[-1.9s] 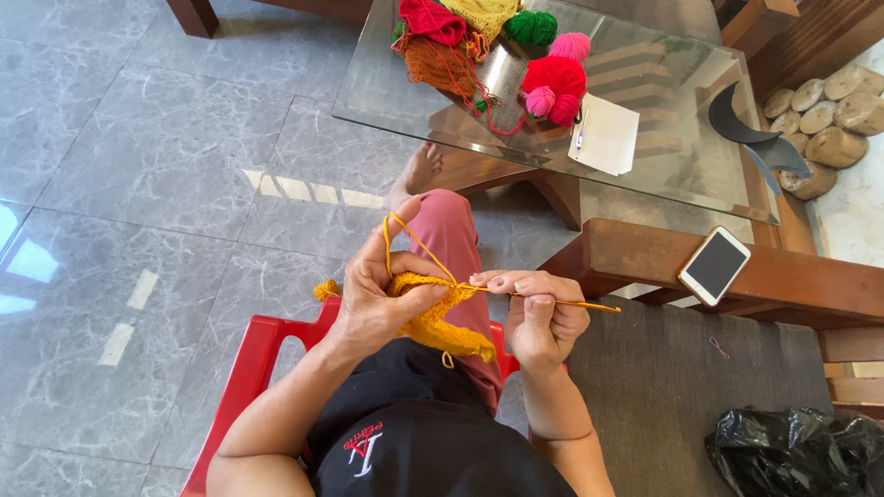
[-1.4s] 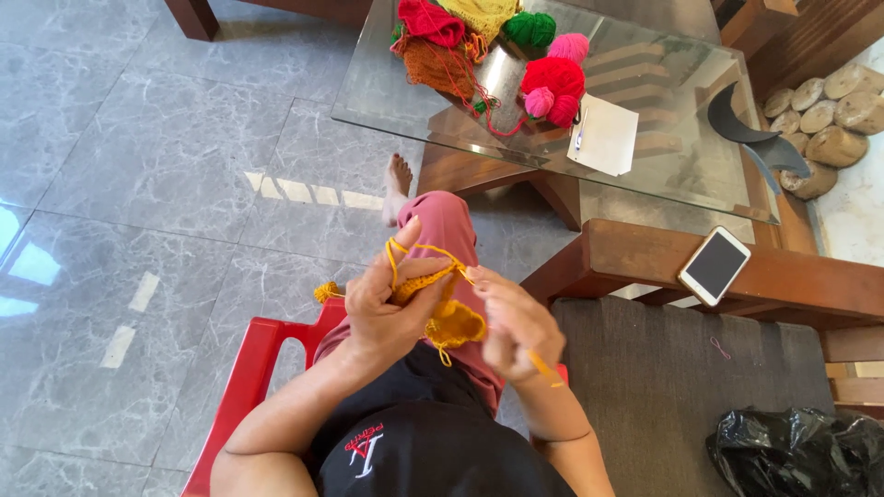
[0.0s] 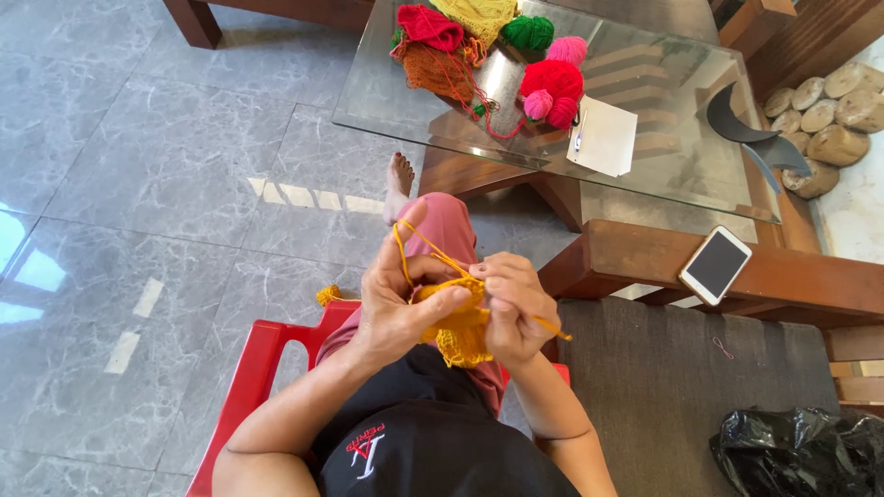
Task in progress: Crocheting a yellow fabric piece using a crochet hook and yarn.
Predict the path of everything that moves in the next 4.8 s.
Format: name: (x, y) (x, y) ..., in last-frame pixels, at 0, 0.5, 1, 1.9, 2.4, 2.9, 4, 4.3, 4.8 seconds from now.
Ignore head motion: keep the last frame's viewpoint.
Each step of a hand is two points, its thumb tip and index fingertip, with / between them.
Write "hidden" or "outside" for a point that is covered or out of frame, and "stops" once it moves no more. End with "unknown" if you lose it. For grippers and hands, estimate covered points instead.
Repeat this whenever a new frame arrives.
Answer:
yellow crocheted fabric piece: (459, 320) (451, 325) (444, 326) (450, 325) (419, 357) (458, 326) (443, 322) (444, 325) (441, 315)
orange-gold crochet hook: (503, 297) (495, 293) (537, 316) (516, 305) (525, 324) (501, 290) (530, 278) (537, 296) (481, 328)
left hand: (463, 296)/(420, 210) (456, 304)/(400, 198) (449, 299)/(423, 204) (447, 297)/(406, 204) (417, 315)/(444, 235) (471, 305)/(438, 223) (449, 302)/(439, 226) (449, 299)/(438, 227) (449, 283)/(429, 217)
right hand: (499, 304)/(487, 287) (498, 305)/(482, 290) (543, 324)/(523, 310) (515, 317)/(496, 299) (533, 334)/(513, 319) (505, 293)/(488, 285) (552, 275)/(529, 275) (546, 296)/(520, 294) (463, 334)/(462, 316)

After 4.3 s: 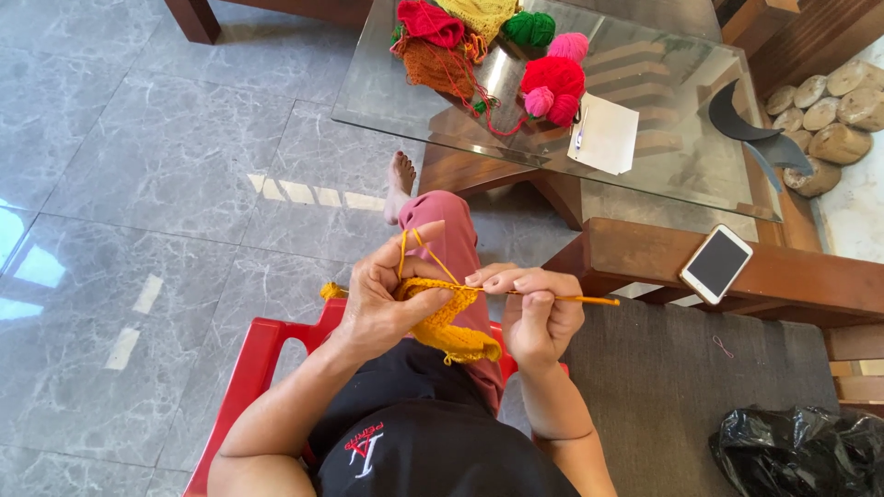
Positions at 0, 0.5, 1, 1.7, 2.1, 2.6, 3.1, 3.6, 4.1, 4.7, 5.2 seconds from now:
yellow crocheted fabric piece: (445, 323) (442, 313) (440, 321) (457, 305) (446, 322) (437, 320) (434, 323) (448, 318) (442, 312) (424, 342) (418, 347)
orange-gold crochet hook: (539, 294) (482, 327) (521, 343) (509, 282) (474, 295) (518, 308) (532, 302) (478, 303) (502, 293) (524, 309) (518, 305)
left hand: (450, 298)/(438, 225) (450, 282)/(429, 215) (443, 297)/(437, 237) (428, 285)/(435, 228) (463, 288)/(422, 207) (450, 298)/(423, 207) (448, 294)/(436, 217) (464, 291)/(432, 209) (450, 287)/(427, 213) (426, 308)/(439, 250) (427, 308)/(452, 256)
right hand: (547, 295)/(521, 292) (464, 333)/(463, 315) (523, 353)/(502, 331) (532, 282)/(509, 280) (455, 292)/(457, 287) (521, 318)/(499, 297) (544, 308)/(521, 297) (479, 304)/(475, 294) (509, 304)/(495, 287) (530, 317)/(510, 304) (531, 312)/(510, 301)

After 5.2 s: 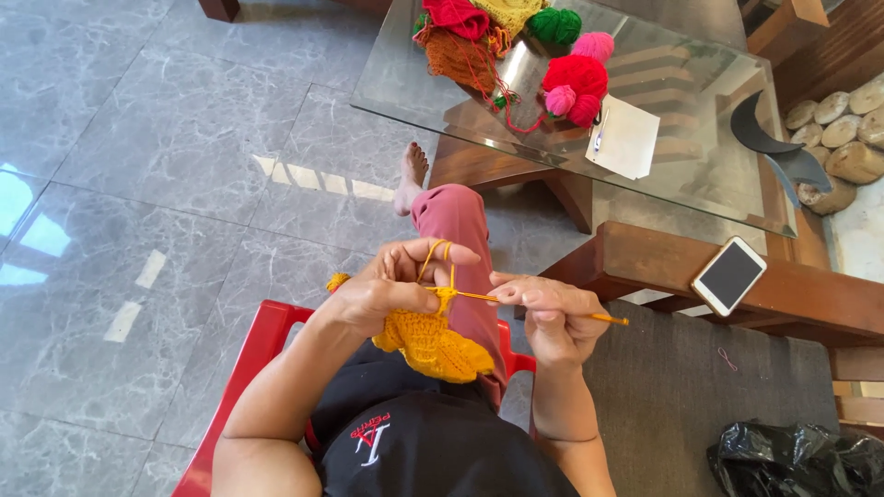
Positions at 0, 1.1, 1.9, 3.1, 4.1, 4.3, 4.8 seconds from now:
yellow crocheted fabric piece: (431, 342) (470, 308) (475, 316) (456, 315) (407, 305) (398, 304) (375, 299)
orange-gold crochet hook: (536, 306) (547, 267) (549, 300) (546, 304) (470, 328) (469, 310) (411, 283)
left hand: (442, 303)/(470, 252) (406, 310)/(433, 214) (483, 298)/(429, 195) (464, 292)/(443, 204) (408, 287)/(423, 198) (405, 290)/(420, 205) (403, 285)/(407, 201)
right hand: (549, 314)/(528, 302) (575, 263)/(557, 259) (553, 300)/(527, 291) (542, 302)/(520, 295) (466, 339)/(455, 320) (473, 316)/(453, 302) (402, 299)/(405, 285)

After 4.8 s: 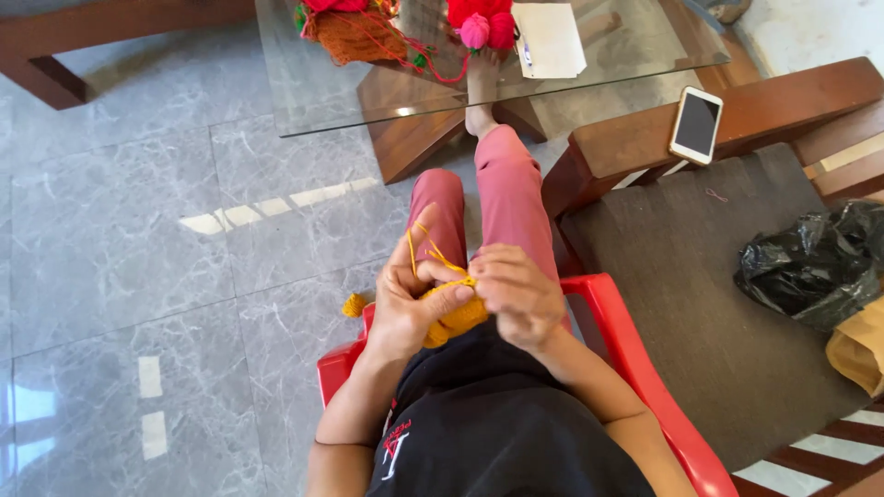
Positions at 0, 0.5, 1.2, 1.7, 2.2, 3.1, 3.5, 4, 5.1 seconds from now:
yellow crocheted fabric piece: (454, 315) (458, 313) (479, 294) (463, 294) (478, 306) (470, 320) (472, 318) (499, 285) (491, 287)
orange-gold crochet hook: (483, 287) (544, 315) (526, 278) (506, 292) (550, 304) (551, 306) (552, 296) (548, 262) (544, 257)
left hand: (473, 291)/(431, 212) (466, 297)/(445, 228) (459, 275)/(432, 202) (490, 291)/(432, 222) (479, 293)/(456, 217) (465, 309)/(477, 242) (467, 303)/(474, 253) (490, 294)/(489, 242) (441, 276)/(436, 215)
right hand: (487, 306)/(476, 290) (542, 314)/(529, 304) (542, 276)/(522, 274) (501, 302)/(491, 299) (535, 309)/(524, 295) (552, 311)/(534, 302) (564, 296)/(545, 292) (560, 255)/(542, 258) (563, 244)/(547, 249)

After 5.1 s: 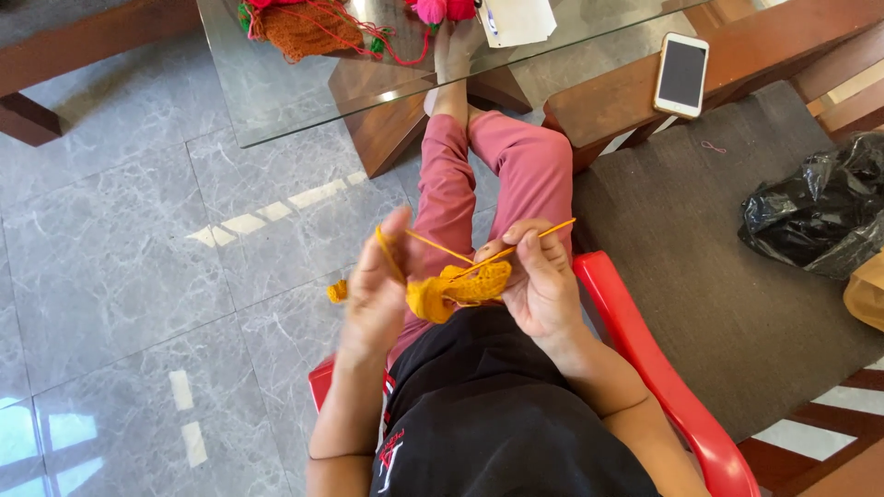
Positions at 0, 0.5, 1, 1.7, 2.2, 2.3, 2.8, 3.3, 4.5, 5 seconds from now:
yellow crocheted fabric piece: (459, 289) (461, 318) (455, 305) (462, 298) (460, 299) (462, 298) (446, 323) (450, 312) (452, 298) (463, 295)
orange-gold crochet hook: (511, 250) (488, 278) (490, 283) (536, 254) (533, 276) (530, 291) (486, 308) (536, 319) (520, 305) (509, 277)
left hand: (399, 285)/(394, 218) (477, 302)/(418, 211) (476, 299)/(391, 210) (466, 297)/(415, 203) (455, 286)/(413, 209) (455, 282)/(419, 218) (472, 300)/(425, 216) (453, 299)/(416, 215) (445, 287)/(421, 225) (462, 310)/(450, 244)
right hand: (529, 235)/(513, 241) (493, 314)/(489, 291) (473, 287)/(472, 279) (548, 248)/(525, 252) (524, 275)/(507, 271) (516, 286)/(502, 280) (472, 324)/(470, 312) (530, 324)/(505, 312) (511, 306)/(497, 294) (525, 275)/(505, 272)

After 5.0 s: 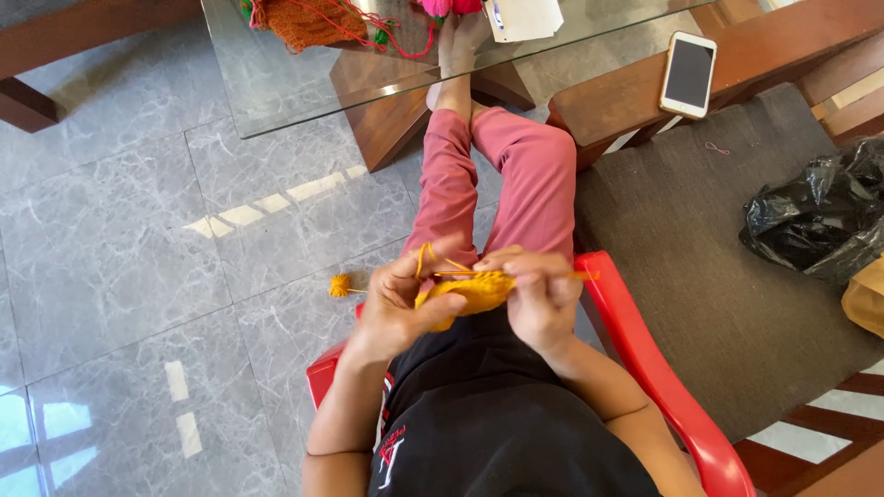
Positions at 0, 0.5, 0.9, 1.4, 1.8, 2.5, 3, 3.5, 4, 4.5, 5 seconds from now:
yellow crocheted fabric piece: (467, 293) (461, 290) (469, 310) (440, 305) (456, 306) (449, 311) (443, 314) (454, 302) stops
orange-gold crochet hook: (514, 275) (521, 271) (499, 298) (479, 300) (523, 297) (514, 320) (563, 316) (539, 287) (539, 289) (540, 291) (530, 294)
left hand: (466, 307)/(455, 241) (400, 330)/(405, 203) (473, 321)/(367, 206) (467, 301)/(374, 223) (450, 300)/(372, 205) (450, 316)/(401, 211) (437, 309)/(394, 210) (451, 283)/(438, 247) (452, 288)/(444, 264) stops
right hand: (531, 273)/(510, 270) (529, 263)/(514, 267) (509, 295)/(494, 293) (462, 309)/(462, 303) (515, 305)/(499, 294) (503, 334)/(491, 324) (559, 325)/(545, 315) (548, 291)/(527, 282) (547, 295)/(527, 285) (549, 298)/(525, 287) (534, 305)/(514, 292)

